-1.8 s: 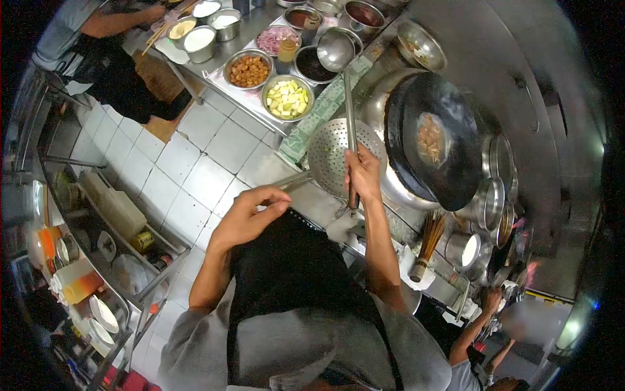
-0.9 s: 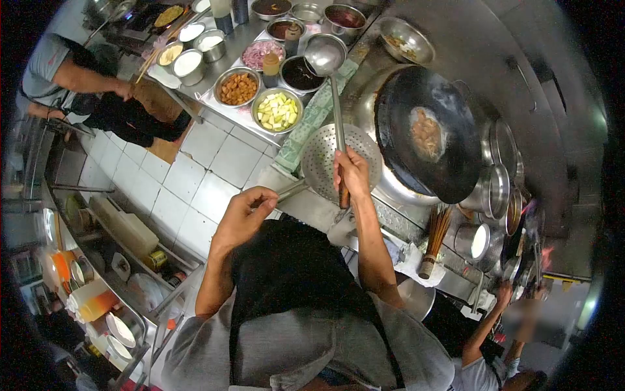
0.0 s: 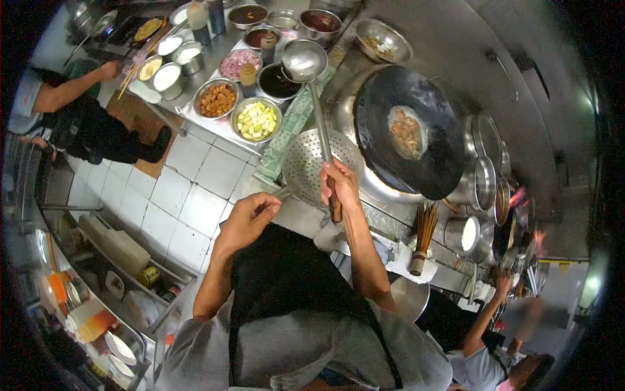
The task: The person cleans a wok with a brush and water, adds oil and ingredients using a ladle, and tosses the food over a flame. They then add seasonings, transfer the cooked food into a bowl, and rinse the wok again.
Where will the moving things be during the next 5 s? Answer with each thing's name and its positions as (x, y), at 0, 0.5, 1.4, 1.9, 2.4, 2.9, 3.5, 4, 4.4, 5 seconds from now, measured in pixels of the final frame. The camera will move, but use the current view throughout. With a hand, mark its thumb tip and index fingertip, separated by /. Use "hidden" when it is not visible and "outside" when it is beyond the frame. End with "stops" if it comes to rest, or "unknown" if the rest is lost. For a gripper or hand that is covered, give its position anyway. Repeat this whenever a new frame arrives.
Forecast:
long steel ladle: (318, 115) (458, 146) (429, 187) (434, 190) (447, 179) (457, 202) (448, 202) (459, 183) (446, 160) (433, 170)
black wok: (412, 132) (412, 132) (421, 138) (420, 142) (420, 145) (420, 143) (419, 141) (414, 136) (416, 132) (412, 130)
left hand: (277, 208)/(277, 207) (282, 200)/(282, 198) (416, 191)/(408, 185) (420, 197)/(405, 189) (427, 207)/(413, 200) (425, 209)/(410, 204) (420, 208)/(406, 205) (421, 196)/(410, 190) (421, 197)/(409, 192) (410, 204)/(414, 193)
right hand: (329, 163)/(327, 170) (433, 222)/(442, 207) (425, 232)/(432, 217) (430, 231)/(431, 220) (440, 217)/(442, 207) (456, 261)/(464, 247) (449, 257)/(457, 243) (447, 225)/(456, 214) (443, 208)/(452, 195) (431, 233)/(441, 220)

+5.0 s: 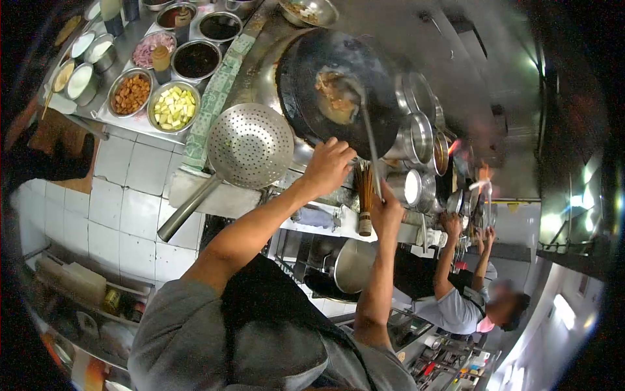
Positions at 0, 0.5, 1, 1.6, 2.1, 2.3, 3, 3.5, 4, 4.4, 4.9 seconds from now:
long steel ladle: (369, 132) (402, 157) (395, 222) (208, 223) (176, 177) (193, 155) (76, 52) hidden hidden hidden hidden
small metal spoon: hidden hidden hidden hidden hidden hidden hidden (91, 49) (82, 27) (59, 62) (69, 60)
left hand: (349, 170)/(352, 158) (329, 195)/(338, 176) (252, 318)/(257, 304) (107, 280)/(111, 267) (122, 254)/(123, 225) (148, 217)/(144, 187) (49, 100)/(62, 89) unknown
right hand: (375, 195)/(384, 181) (382, 218)/(394, 207) (358, 266)/(360, 246) (138, 284)/(140, 270) (112, 259)/(113, 240) (115, 238)/(119, 216) (87, 138)/(90, 134) (91, 57)/(93, 53) (87, 25)/(89, 26) (60, 63)/(61, 62) (73, 49)/(75, 56)

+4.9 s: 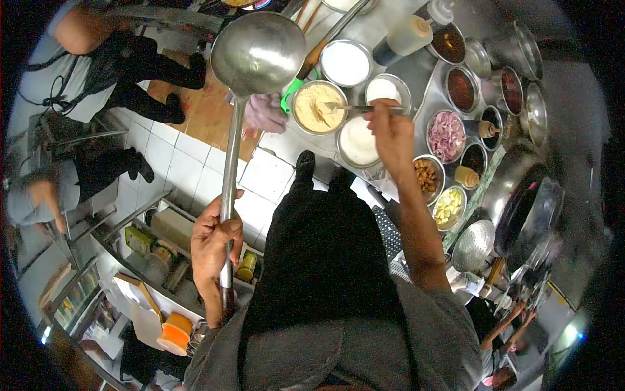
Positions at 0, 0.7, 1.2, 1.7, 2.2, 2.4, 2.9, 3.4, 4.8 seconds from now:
long steel ladle: (233, 142) (249, 145) (232, 135) (267, 145) (280, 144) (308, 152) (272, 142) (280, 167) (468, 348)
small metal spoon: (358, 109) (371, 112) (349, 110) (414, 98) (426, 106) (477, 140) (392, 146) (451, 185) hidden
left hand: (236, 223)/(240, 194) (240, 218)/(250, 191) (224, 216)/(231, 190) (249, 214)/(259, 192) (264, 213)/(272, 190) (285, 215)/(294, 194) (245, 216)/(255, 190) (247, 221)/(260, 202) outside
right hand: (378, 105)/(370, 109) (398, 118)/(390, 112) (370, 113)/(362, 114) (428, 105)/(424, 101) (456, 116)/(443, 112) (468, 131)/(460, 125) (407, 152)/(401, 152) (436, 170)/(432, 163) (444, 357)/(443, 354)

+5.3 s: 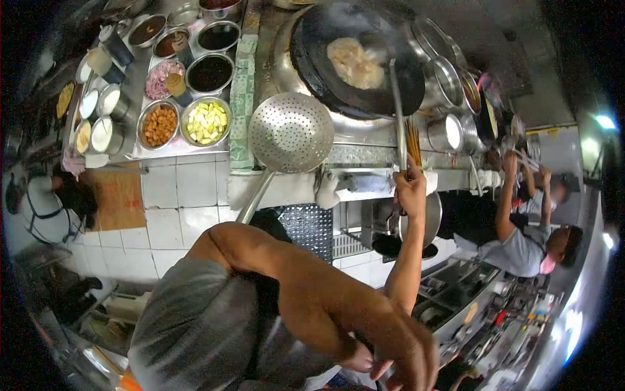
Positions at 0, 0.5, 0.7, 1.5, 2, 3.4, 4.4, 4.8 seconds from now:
long steel ladle: (399, 112) (388, 103) (408, 104) (434, 93) (428, 127) (419, 109) (252, 48) (247, 48)
squeeze bottle with tan cap: (179, 89) (179, 89) (179, 89) (179, 89) (179, 89) (179, 89) (149, 112) (136, 197)
left hand: (380, 381)/outside (385, 142)/(398, 133) (384, 128)/(386, 115) (413, 133)/(400, 132) (407, 132)/(396, 134) (387, 121)/(381, 119) (161, 109)/(144, 107) (140, 193)/(127, 195)
right hand: (400, 177)/(408, 156) (424, 173)/(424, 150) (432, 170)/(432, 149) (440, 140)/(439, 125) (454, 149)/(442, 149) (416, 162)/(414, 158) (267, 80)/(270, 86) (261, 77)/(263, 83)

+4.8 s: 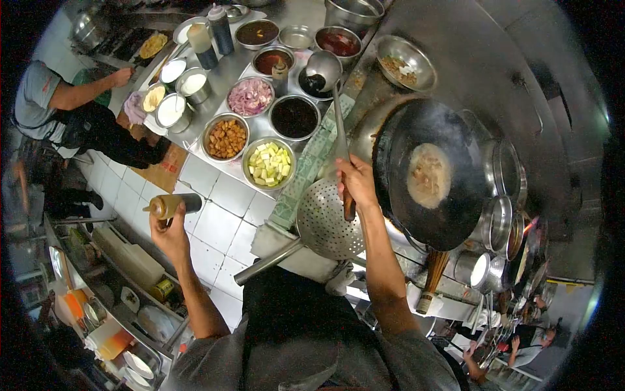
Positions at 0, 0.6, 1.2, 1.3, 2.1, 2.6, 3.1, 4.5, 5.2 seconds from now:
long steel ladle: (340, 122) (361, 120) (453, 180) (469, 202) (453, 271) (446, 238) (449, 229) (455, 249) (463, 244)
squeeze bottle with tan cap: (175, 205) (187, 216) (217, 240) (239, 236) (427, 159) (313, 110) (259, 119) stops
dark sauce squeeze bottle: (280, 77) (280, 77) (280, 77) (280, 77) (280, 77) (280, 77) (280, 77) (436, 144) (430, 144)
left hand: (180, 203)/(167, 197) (194, 218)/(181, 211) (227, 241)/(206, 222) (250, 235)/(230, 213) (441, 177)/(438, 169) (323, 131)/(313, 113) (259, 114)/(250, 103) (432, 147)/(445, 144) (422, 155)/(431, 130)
right hand: (338, 160)/(338, 166) (359, 156)/(358, 166) (444, 235)/(434, 219) (452, 256)/(447, 244) (438, 306)/(434, 297) (428, 285)/(427, 275) (427, 279)/(426, 278) (437, 297)/(435, 293) (447, 286)/(445, 292)

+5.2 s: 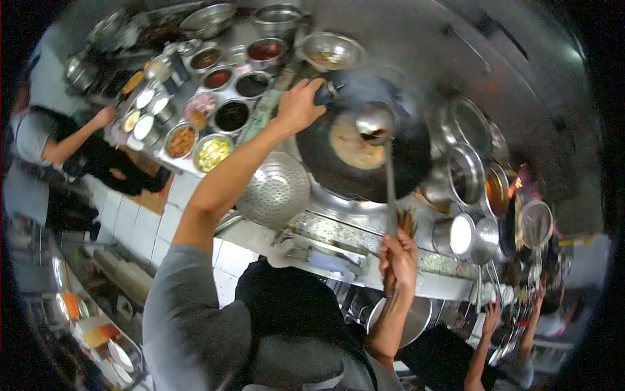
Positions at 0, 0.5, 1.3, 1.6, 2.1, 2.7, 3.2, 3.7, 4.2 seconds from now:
long steel ladle: (391, 181) (380, 157) (379, 193) (401, 184) (407, 209) (389, 177) (392, 175) (390, 176) (382, 175)
dark sauce squeeze bottle: (322, 94) (215, 78) (222, 88) stops
left hand: (319, 106)/(320, 83) (226, 78)/(216, 72) (319, 167)/(320, 156) (355, 204)/(343, 198) (360, 219)/(348, 213) (309, 183)/(313, 175) (226, 160)/(230, 152) (216, 149)/(217, 146) (222, 146)/(228, 145)
right hand: (388, 235)/(389, 244) (375, 208)/(374, 212) (376, 252)/(382, 236) (388, 222)/(396, 209) (396, 243)/(402, 231) (384, 224)/(396, 211) (379, 220)/(391, 207) (375, 223)/(387, 208) (372, 225)/(383, 208)

